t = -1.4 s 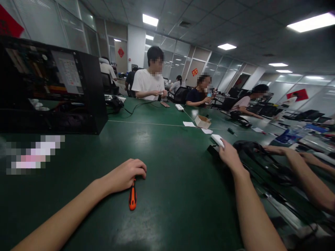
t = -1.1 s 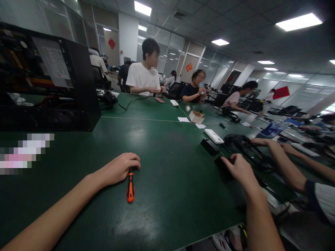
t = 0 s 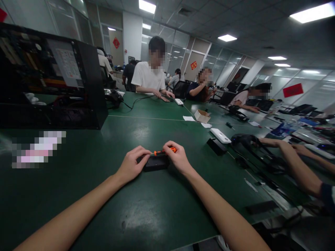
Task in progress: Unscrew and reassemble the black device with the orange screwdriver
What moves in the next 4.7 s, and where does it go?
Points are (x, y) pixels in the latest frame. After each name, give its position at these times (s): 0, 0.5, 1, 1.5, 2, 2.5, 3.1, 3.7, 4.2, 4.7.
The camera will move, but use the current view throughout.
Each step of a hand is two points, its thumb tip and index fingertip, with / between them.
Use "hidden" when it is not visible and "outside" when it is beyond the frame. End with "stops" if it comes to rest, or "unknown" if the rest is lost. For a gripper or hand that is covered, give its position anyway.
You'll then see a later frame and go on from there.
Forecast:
orange and black screwdriver: (161, 152) (163, 145) (161, 151) (176, 146) (161, 139) (160, 142) (166, 146) (162, 145) (153, 145) (153, 146)
black device with green circuit board: (156, 163) (154, 157) (151, 158) stops
flat black device cover: (156, 160) (155, 154) (152, 157) stops
left hand: (150, 156)/(153, 156) (147, 152)/(149, 148) (154, 164)/(150, 147) (155, 166)/(150, 147) (156, 168)/(152, 147) (157, 168)/(152, 147) (156, 170)/(150, 144) (156, 171)/(151, 147) stops
right hand: (163, 146)/(165, 149) (172, 141)/(171, 145) (172, 144)/(167, 148) (185, 136)/(183, 134) (157, 134)/(158, 134) (158, 136)/(158, 138) (163, 148)/(161, 151) (159, 148)/(152, 144) (155, 141)/(148, 141) (154, 144)/(145, 139)

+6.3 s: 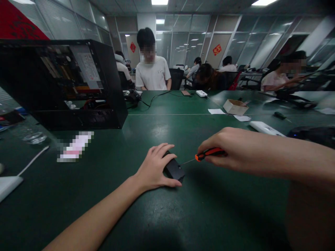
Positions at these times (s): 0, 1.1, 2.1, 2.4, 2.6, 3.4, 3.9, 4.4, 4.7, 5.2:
orange and black screwdriver: (203, 156) (207, 160) (200, 169) (213, 163) (212, 165) (209, 165) (197, 169) (192, 164) (197, 161) (187, 158)
left hand: (182, 190)/(177, 158) (187, 186)/(179, 168) (189, 180)/(179, 164) (188, 177)/(178, 165) (189, 176)/(178, 165) (187, 176)/(178, 163) (186, 176)/(178, 163) (178, 174)/(175, 159) stops
right hand: (209, 159)/(201, 163) (211, 162)/(206, 164) (201, 164)/(198, 170) (212, 158)/(211, 165) (211, 159)/(211, 167) (210, 161)/(214, 170) (195, 169)/(201, 176) (190, 165)/(193, 169) (195, 165)/(196, 165) (189, 161)/(185, 158)

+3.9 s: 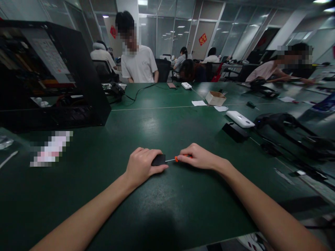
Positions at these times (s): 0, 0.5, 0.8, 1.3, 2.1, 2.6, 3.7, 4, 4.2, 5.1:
orange and black screwdriver: (179, 159) (174, 155) (178, 152) (169, 150) (167, 150) (167, 150) (170, 150) (156, 150) stops
black device with green circuit board: (157, 160) (154, 159) (154, 159) (154, 157) (153, 158) (154, 157) (154, 159) (152, 158) (151, 159) (149, 162)
flat black device cover: (158, 159) (156, 157) (156, 157) (155, 156) (154, 157) (154, 156) (155, 157) (154, 157) (153, 158) (133, 151)
left hand: (168, 167)/(161, 156) (161, 166)/(158, 153) (159, 164)/(157, 151) (160, 164)/(157, 153) (153, 164)/(152, 153) (155, 163)/(152, 152) (155, 164)/(154, 153) (155, 165)/(154, 153) (155, 166)/(154, 154) (134, 145)/(135, 147)
right hand: (176, 159)/(182, 165) (172, 156)/(175, 159) (176, 156)/(178, 155) (171, 153)/(167, 150) (170, 153)/(165, 151) (170, 153)/(165, 152) (173, 153)/(170, 148) (162, 165)/(158, 152) (162, 164)/(158, 154) (158, 170)/(156, 154)

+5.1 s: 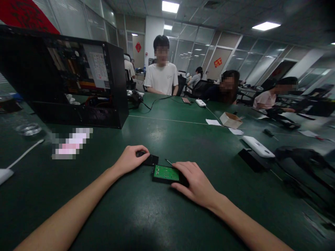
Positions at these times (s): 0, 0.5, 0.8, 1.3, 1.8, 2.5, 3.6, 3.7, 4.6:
black device with green circuit board: (167, 175) (168, 178) (166, 181) (278, 180) (296, 203) stops
flat black device cover: (148, 159) (147, 160) (147, 158) (158, 168) (167, 164) (228, 168) (288, 189) stops
left hand: (150, 153)/(150, 155) (146, 155)/(145, 158) (148, 152)/(147, 154) (159, 160)/(157, 163) (164, 164)/(166, 155) (164, 163)/(165, 161) (163, 165)/(165, 167) stops
right hand: (173, 185)/(172, 167) (165, 191)/(165, 168) (166, 190)/(160, 175) (272, 181)/(274, 170) (233, 172)/(230, 162) (229, 175)/(220, 161) (289, 193)/(288, 182) (290, 193)/(289, 182) (295, 197)/(292, 187)

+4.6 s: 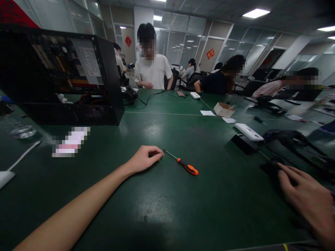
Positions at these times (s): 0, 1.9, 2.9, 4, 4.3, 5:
flat black device cover: (275, 167) (282, 169) (279, 169) stops
black box-shaped device: (245, 144) (245, 144) (245, 143) (167, 161) (167, 161) (169, 156)
left hand: (162, 156)/(165, 158) (163, 157)/(165, 159) (163, 157)/(165, 160) (163, 162)/(167, 153) (164, 162)/(167, 153) (173, 174)/(177, 175)
right hand: (279, 172)/(278, 164) (271, 147)/(273, 158) (255, 143)/(256, 146) (211, 128)/(214, 142) (212, 129)/(214, 143) (193, 152)/(196, 173)

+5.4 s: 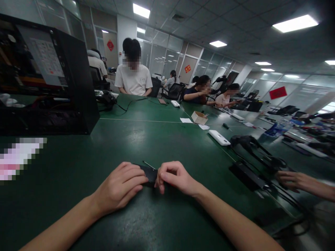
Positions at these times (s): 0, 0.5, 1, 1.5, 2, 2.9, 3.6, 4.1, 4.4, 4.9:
orange and black screwdriver: (152, 167) (158, 160) (154, 168) (164, 156) (154, 156) (154, 159) (154, 155) (151, 157) (152, 158) (154, 153)
black box-shaped device: (149, 175) (144, 176) (143, 171) (142, 172) (142, 172) (140, 173) (145, 177) stops
left hand: (139, 186)/(149, 182) (144, 180)/(146, 169) (143, 173)/(142, 157) (147, 183)/(142, 155) (149, 182)/(144, 154) (147, 184)/(141, 156) (147, 192)/(145, 158) (149, 193)/(145, 159) stops
right hand: (158, 176)/(160, 184) (161, 164)/(158, 164) (151, 175)/(154, 170) (169, 147)/(169, 145) (149, 151)/(150, 148) (157, 159)/(153, 160) (151, 152)/(147, 149) (149, 154)/(145, 150) (150, 153)/(146, 150) (151, 147)/(153, 146)

